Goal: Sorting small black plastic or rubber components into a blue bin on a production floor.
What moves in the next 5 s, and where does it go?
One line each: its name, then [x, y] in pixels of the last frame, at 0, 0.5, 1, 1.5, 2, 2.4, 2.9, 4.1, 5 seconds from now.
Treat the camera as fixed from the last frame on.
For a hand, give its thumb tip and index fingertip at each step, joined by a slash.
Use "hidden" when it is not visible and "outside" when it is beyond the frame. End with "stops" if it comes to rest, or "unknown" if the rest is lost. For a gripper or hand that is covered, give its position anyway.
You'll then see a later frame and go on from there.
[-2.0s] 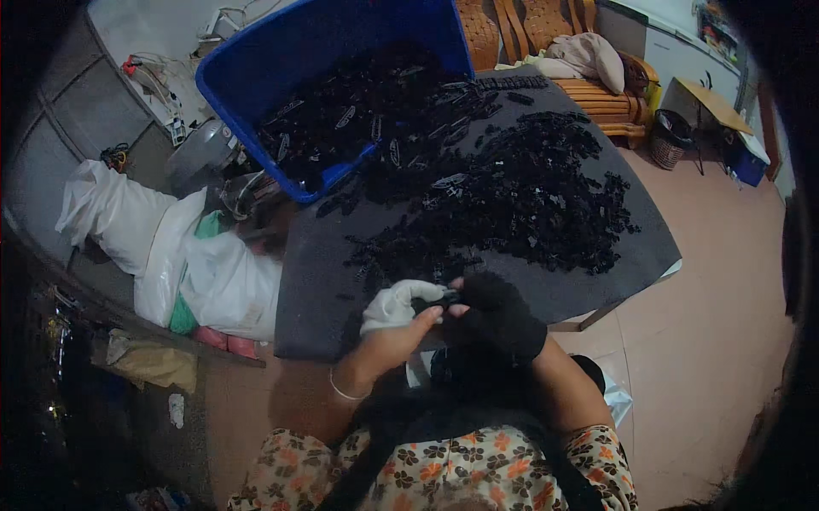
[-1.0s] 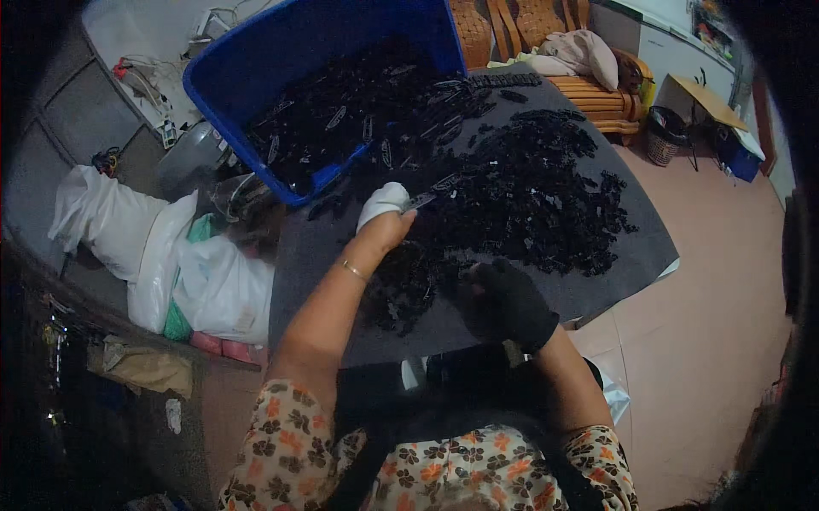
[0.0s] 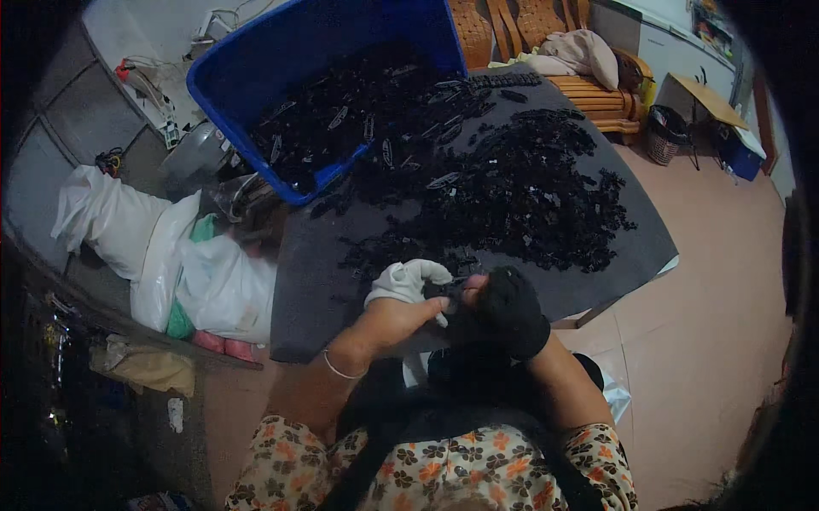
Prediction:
oblong black plastic clip: [444, 289] [436, 307] hidden hidden hidden hidden hidden hidden hidden
oblong black plastic clip: [443, 180] [443, 180] [448, 183] [424, 214] [437, 272] [442, 271] [455, 273] hidden hidden
left hand: [443, 298]/[441, 275] [441, 314]/[440, 283] [436, 189]/[448, 176] [419, 213]/[427, 200] [441, 285]/[448, 257] [439, 281]/[445, 255] [449, 305]/[452, 278] [434, 225]/[422, 209] [441, 228]/[442, 210]
right hand: [466, 316]/[467, 298] [455, 316]/[458, 293] [472, 296]/[474, 279] [474, 284]/[466, 261] [465, 288]/[465, 271] [475, 284]/[474, 277] [458, 289]/[460, 292] [474, 285]/[469, 256] [503, 284]/[501, 268]

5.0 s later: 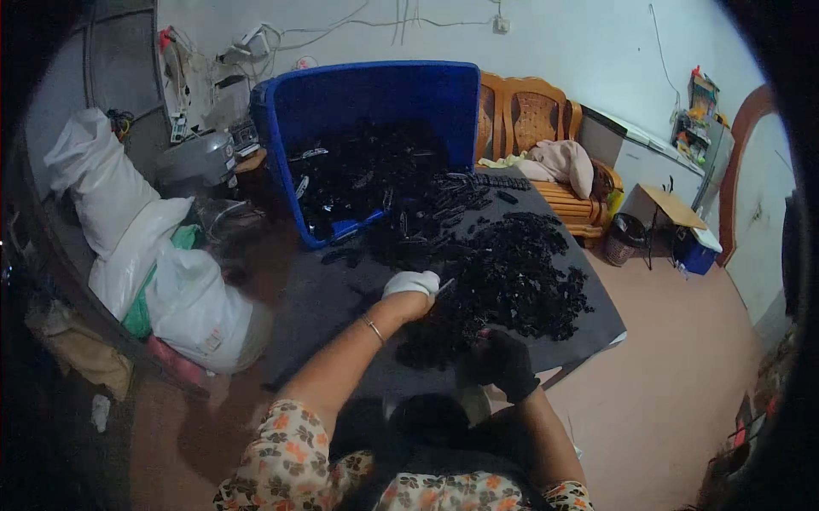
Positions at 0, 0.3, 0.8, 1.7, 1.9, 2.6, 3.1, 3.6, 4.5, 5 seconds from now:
oblong black plastic clip: hidden hidden [425, 286] [426, 361] [430, 367] hidden hidden hidden hidden hidden
left hand: [428, 296]/[430, 282] [438, 299]/[440, 289] [417, 287]/[424, 276] [430, 367]/[437, 350] [421, 371]/[427, 357] [439, 321]/[443, 309] [439, 289]/[447, 281] [466, 277]/[488, 259] [438, 254]/[444, 248] [435, 268]/[434, 255]
right hand: [477, 348]/[476, 335] [477, 348]/[478, 341] [482, 347]/[482, 346] [449, 377]/[446, 368] [438, 378]/[440, 366] [452, 381]/[453, 363] [462, 354]/[463, 341] [469, 352]/[471, 342] [476, 350]/[478, 345] [480, 340]/[479, 342]

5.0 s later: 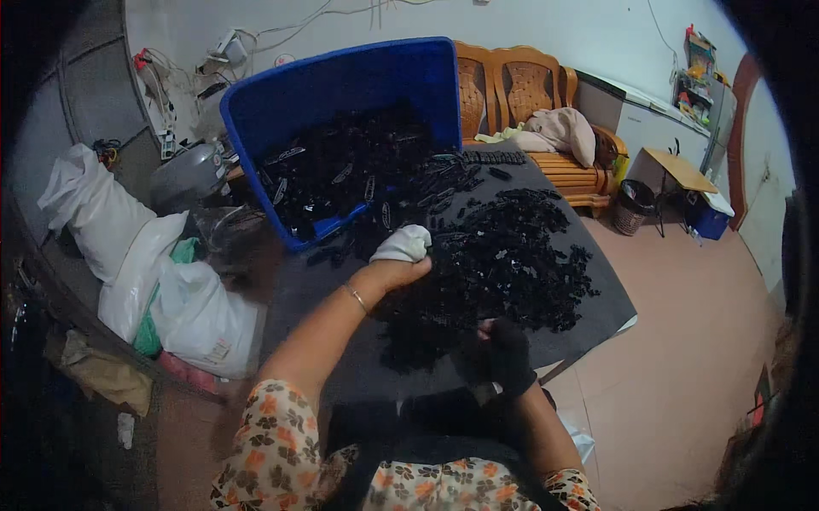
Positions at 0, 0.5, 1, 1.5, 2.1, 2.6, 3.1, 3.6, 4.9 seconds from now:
oblong black plastic clip: [430, 253] [431, 339] [423, 353] [429, 370] [425, 391] hidden hidden hidden hidden
heap of small black parts: [420, 330] [420, 330] [420, 330] [420, 330] [420, 330] [420, 330] [475, 261] hidden hidden
handful of oblong black clips: hidden hidden hidden hidden hidden hidden hidden [396, 211] [419, 289]
left hand: [428, 258]/[426, 245] [435, 348]/[435, 328] [424, 361]/[432, 337] [419, 373]/[428, 361] [418, 393]/[425, 382] [358, 335]/[339, 293] [469, 261]/[457, 244] [417, 203]/[404, 196] [436, 318]/[428, 307]
right hand: [478, 334]/[477, 336] [456, 354]/[453, 346] [452, 365]/[449, 358] [445, 388]/[441, 374] [432, 406]/[432, 389] [414, 399]/[413, 378] [471, 293]/[472, 266] [510, 265]/[512, 255] [486, 308]/[492, 293]

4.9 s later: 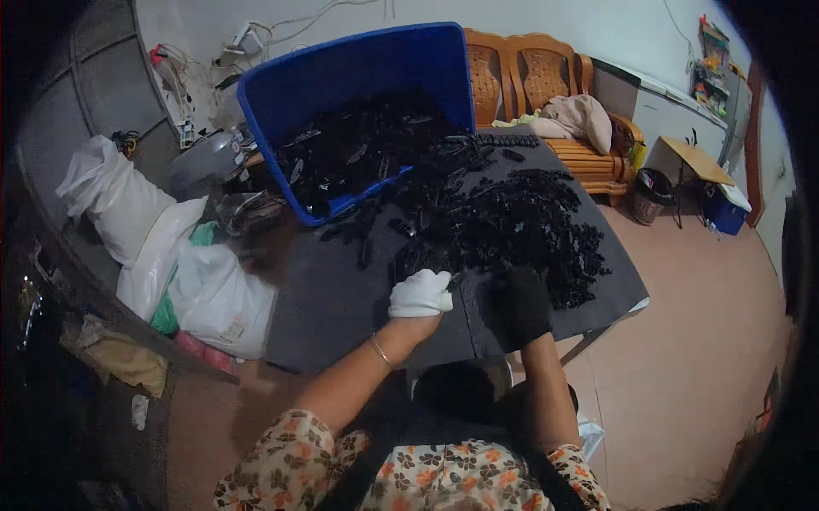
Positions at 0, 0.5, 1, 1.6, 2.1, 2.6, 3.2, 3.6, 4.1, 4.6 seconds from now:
oblong black plastic clip: [452, 281] [434, 299] [437, 322] [451, 321] [438, 343] hidden hidden hidden hidden hidden
oblong black plastic clip: hidden hidden hidden hidden hidden hidden [428, 299] [439, 317] [437, 323] [442, 338]
left hand: [448, 296]/[440, 284] [429, 301]/[431, 289] [438, 328]/[443, 307] [438, 325]/[442, 304] [433, 344]/[439, 331] [449, 309]/[441, 280] [438, 306]/[436, 287] [442, 326]/[448, 305] [443, 330]/[444, 310] [440, 344]/[441, 323]
right hand: [498, 287]/[504, 272] [468, 320]/[472, 307] [459, 337]/[462, 328] [461, 318]/[464, 320] [448, 338]/[454, 326] [478, 326]/[482, 317] [490, 309]/[489, 297] [463, 328]/[468, 319] [462, 335]/[465, 328] [449, 333]/[450, 333]

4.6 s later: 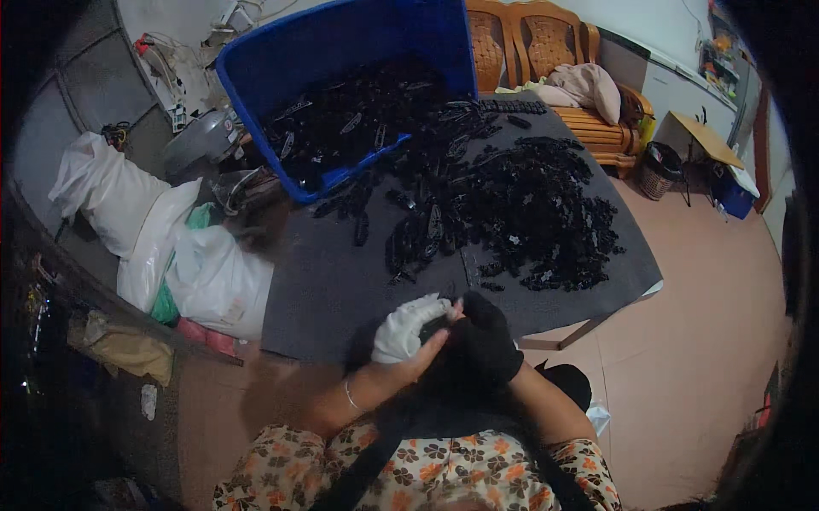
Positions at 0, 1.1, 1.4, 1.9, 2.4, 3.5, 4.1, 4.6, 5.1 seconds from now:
oblong black plastic clip: hidden [400, 241] [417, 291] [435, 307] [447, 290] hidden hidden hidden hidden
glossy oblong black plastic clip: hidden [423, 251] [423, 251] [423, 251] [423, 251] [425, 246] [423, 274] [435, 307] [433, 304]
left hand: [441, 326]/[442, 303] [397, 252]/[398, 229] [416, 294]/[421, 274] [438, 316]/[440, 291] [438, 319]/[439, 298] [427, 265]/[415, 246] [419, 285]/[422, 264] [438, 316]/[445, 292] [434, 315]/[437, 293]
right hand: [451, 314]/[452, 313] [488, 303]/[486, 285] [470, 307]/[465, 295] [458, 319]/[455, 297] [458, 309]/[457, 306] [490, 286]/[495, 275] [480, 299]/[480, 287] [463, 330]/[456, 314] [465, 312]/[466, 307]

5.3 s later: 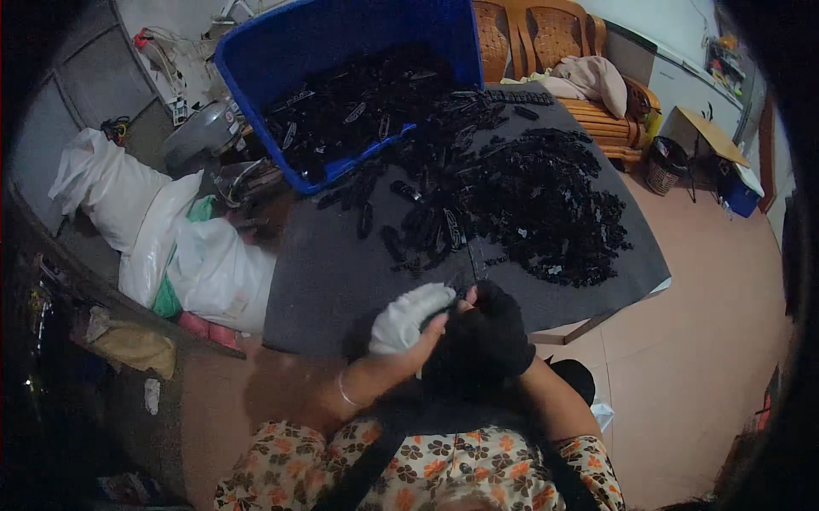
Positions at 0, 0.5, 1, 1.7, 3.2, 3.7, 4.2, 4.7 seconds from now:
glossy oblong black plastic clip: [450, 300] [441, 314] hidden hidden hidden hidden hidden hidden
oblong black plastic clip: [393, 244] [393, 244] [399, 246] [437, 296] hidden hidden hidden hidden
oblong black plastic clip: hidden hidden hidden [417, 228] [423, 233] [419, 278] [438, 305] [434, 307]
left hand: [440, 315]/[444, 291] [433, 325]/[433, 307] [408, 260]/[397, 233] [433, 306]/[437, 282] [410, 236]/[421, 219] [416, 288]/[418, 267] [435, 310]/[442, 286] [432, 315]/[433, 294]
right hand: [463, 303]/[465, 304] [451, 318]/[460, 298] [487, 305]/[489, 284] [465, 316]/[465, 307] [431, 283]/[439, 282] [456, 301]/[451, 293] [458, 316]/[457, 304] [458, 326]/[451, 311]

